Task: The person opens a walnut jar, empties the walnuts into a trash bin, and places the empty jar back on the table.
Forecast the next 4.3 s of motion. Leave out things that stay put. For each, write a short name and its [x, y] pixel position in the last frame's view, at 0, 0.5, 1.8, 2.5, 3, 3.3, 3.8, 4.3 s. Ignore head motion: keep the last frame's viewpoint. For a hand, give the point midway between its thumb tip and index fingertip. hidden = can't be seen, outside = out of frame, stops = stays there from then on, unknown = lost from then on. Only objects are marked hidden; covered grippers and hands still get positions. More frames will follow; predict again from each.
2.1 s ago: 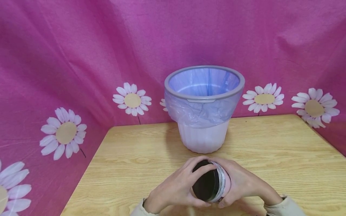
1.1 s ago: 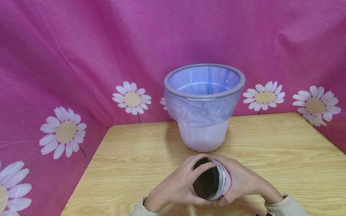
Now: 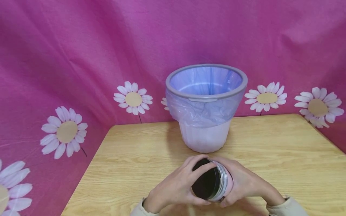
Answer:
round black jar lid: [205, 179] [202, 179] [190, 193] [191, 199] [191, 200] [190, 201] stops
left hand: [214, 180] [211, 181] [199, 193] [200, 199] [200, 200] [201, 200] stops
right hand: [213, 179] [212, 179] [223, 180] stops

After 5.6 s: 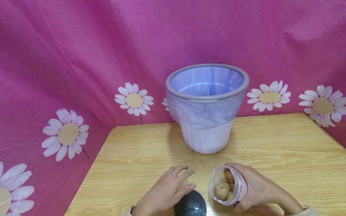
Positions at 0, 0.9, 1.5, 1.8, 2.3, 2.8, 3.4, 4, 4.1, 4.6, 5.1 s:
clear walnut jar with pink label: [229, 185] [229, 186] [229, 185] [228, 185] [229, 184] [229, 183] [234, 167] [250, 140] [250, 138] [254, 127] [257, 120]
left hand: [195, 174] [180, 131] [176, 116] [175, 108] [177, 100] [178, 93] [177, 96] stops
right hand: [227, 184] [228, 185] [227, 185] [227, 184] [227, 183] [227, 182] [231, 166] [246, 139] [247, 137] [250, 128] [252, 122]

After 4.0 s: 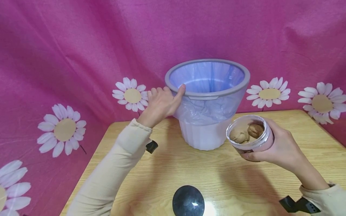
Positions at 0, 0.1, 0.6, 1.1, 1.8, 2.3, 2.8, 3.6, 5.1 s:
clear walnut jar with pink label: [250, 137] [250, 135] [254, 124] [257, 118] [257, 109] [259, 105] [260, 99] [262, 84] [255, 66]
right hand: [246, 137] [246, 135] [250, 125] [252, 120] [252, 109] [253, 106] [254, 103] [259, 88] [253, 70]

